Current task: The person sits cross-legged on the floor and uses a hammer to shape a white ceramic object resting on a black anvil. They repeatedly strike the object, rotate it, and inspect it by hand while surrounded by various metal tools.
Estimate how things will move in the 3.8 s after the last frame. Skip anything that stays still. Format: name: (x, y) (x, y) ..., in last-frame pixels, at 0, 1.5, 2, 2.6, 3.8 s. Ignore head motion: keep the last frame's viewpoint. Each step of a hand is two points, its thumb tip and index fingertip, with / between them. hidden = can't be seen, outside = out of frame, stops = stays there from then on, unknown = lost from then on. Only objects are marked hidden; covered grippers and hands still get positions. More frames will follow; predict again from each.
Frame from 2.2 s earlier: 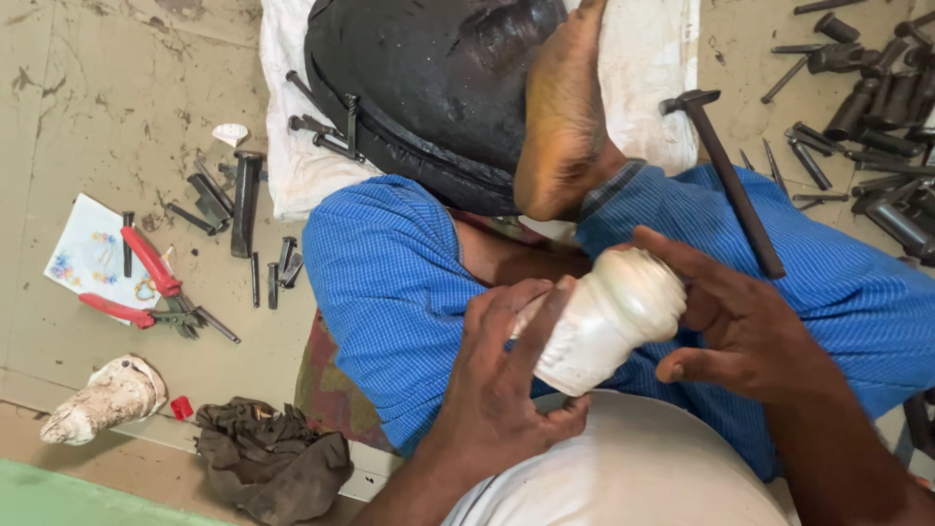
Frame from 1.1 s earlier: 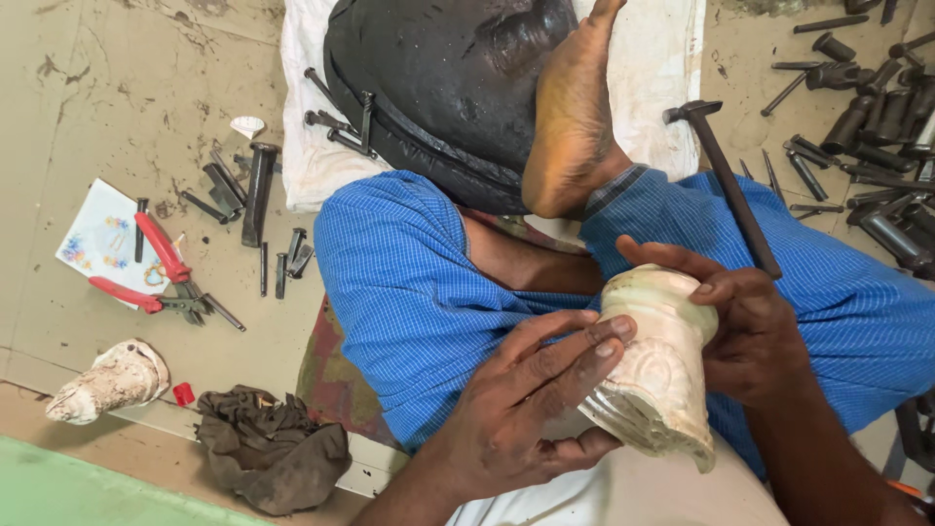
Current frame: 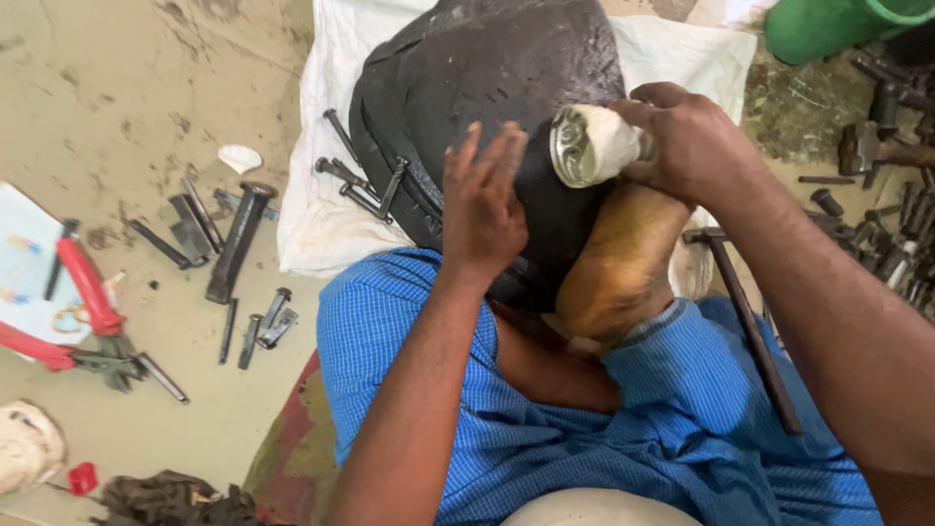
left hand: (511, 184)/(523, 128) (533, 195)/(550, 160) (540, 213)/(564, 184) (547, 205)/(568, 188) (244, 249)/(237, 214)
right hand: (626, 175)/(624, 99) (659, 127)/(666, 59) (780, 328)/(771, 312) (864, 406)/(865, 414) (601, 251)/(612, 248)

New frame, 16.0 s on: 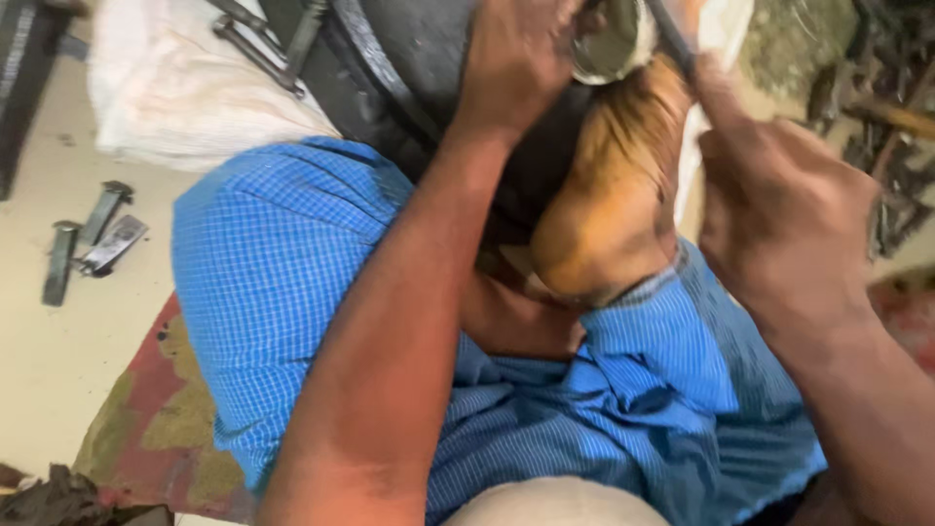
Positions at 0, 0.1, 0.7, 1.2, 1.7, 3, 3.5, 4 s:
small dark-handled hammer: (675, 41) (791, 55) (662, 32) (664, 45) (654, 54) (672, 41) (782, 83) (671, 56)
right hand: (728, 162)/(713, 85) (752, 149)/(759, 43) (708, 155)/(699, 72) (699, 163)/(705, 82) (700, 169)/(702, 87) (700, 149)/(704, 73) (771, 189)/(827, 112) (706, 173)/(714, 110)

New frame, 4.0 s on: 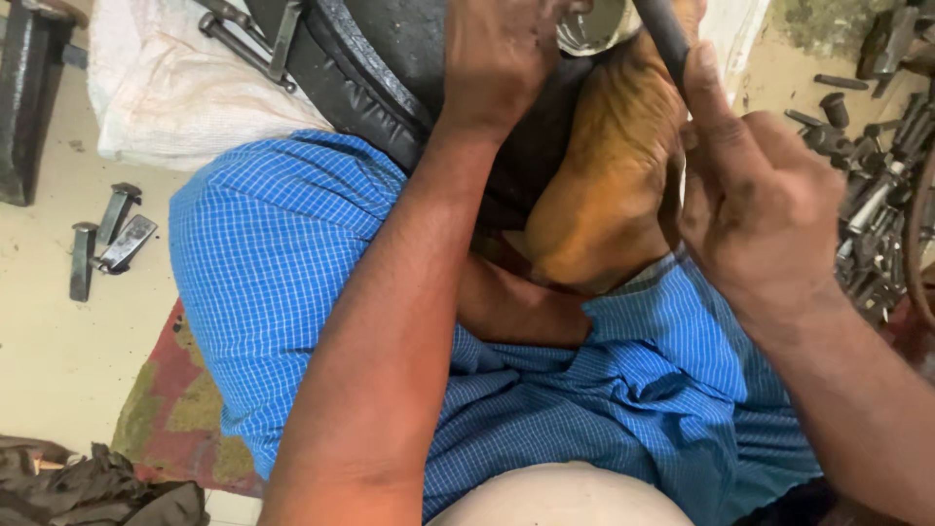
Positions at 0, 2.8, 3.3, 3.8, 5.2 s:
white ornamental hollow object: (596, 23) (596, 23) (596, 23) (596, 23) outside
small dark-handled hammer: (665, 37) (717, 47) (662, 27) (701, 190) (506, 333)
right hand: (710, 159)/(714, 91) (711, 141)/(703, 69) (717, 139)/(701, 51) (702, 296)/(699, 241) (548, 345)/(548, 306)

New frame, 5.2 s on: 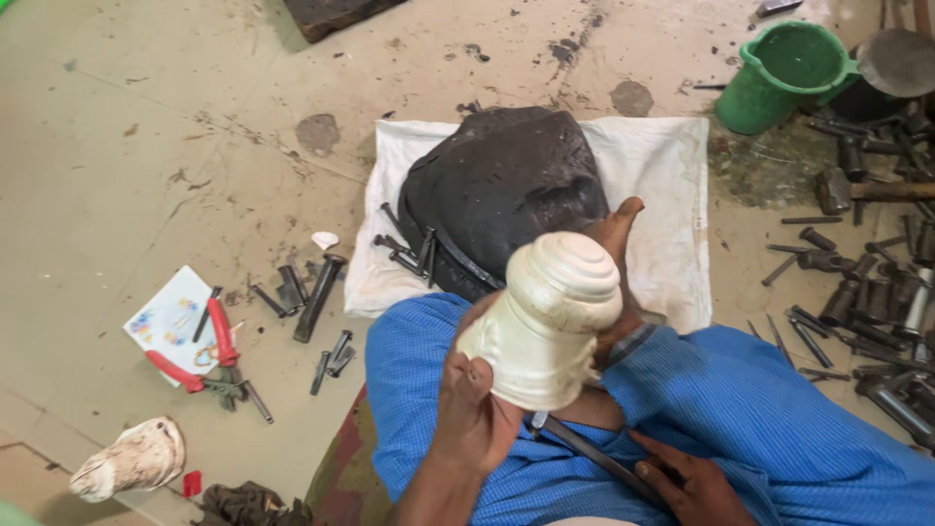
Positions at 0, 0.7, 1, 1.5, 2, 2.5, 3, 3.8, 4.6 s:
white ornamental hollow object: (544, 321) (552, 355) (547, 368) (553, 360) (574, 388) (576, 400) (566, 382) (578, 401) (589, 425)
small dark-handled hammer: (596, 456) (641, 471) (641, 471) (641, 471) hidden hidden hidden hidden hidden
left hand: (476, 364)/(510, 295) (476, 379)/(576, 362) (473, 382)/(584, 376) (472, 384)/(575, 366) (502, 422)/(536, 370) (518, 443)/(530, 393) (513, 423)/(515, 378) (526, 451)/(521, 393) (528, 478)/(528, 405)
right hand: (638, 469)/(636, 434) (647, 460)/(645, 428) (647, 457)/(645, 427) (645, 457)/(644, 427) (641, 457)/(639, 432) (635, 453)/(637, 430) (627, 454)/(626, 425) (624, 455)/(621, 422) (621, 454)/(618, 422)

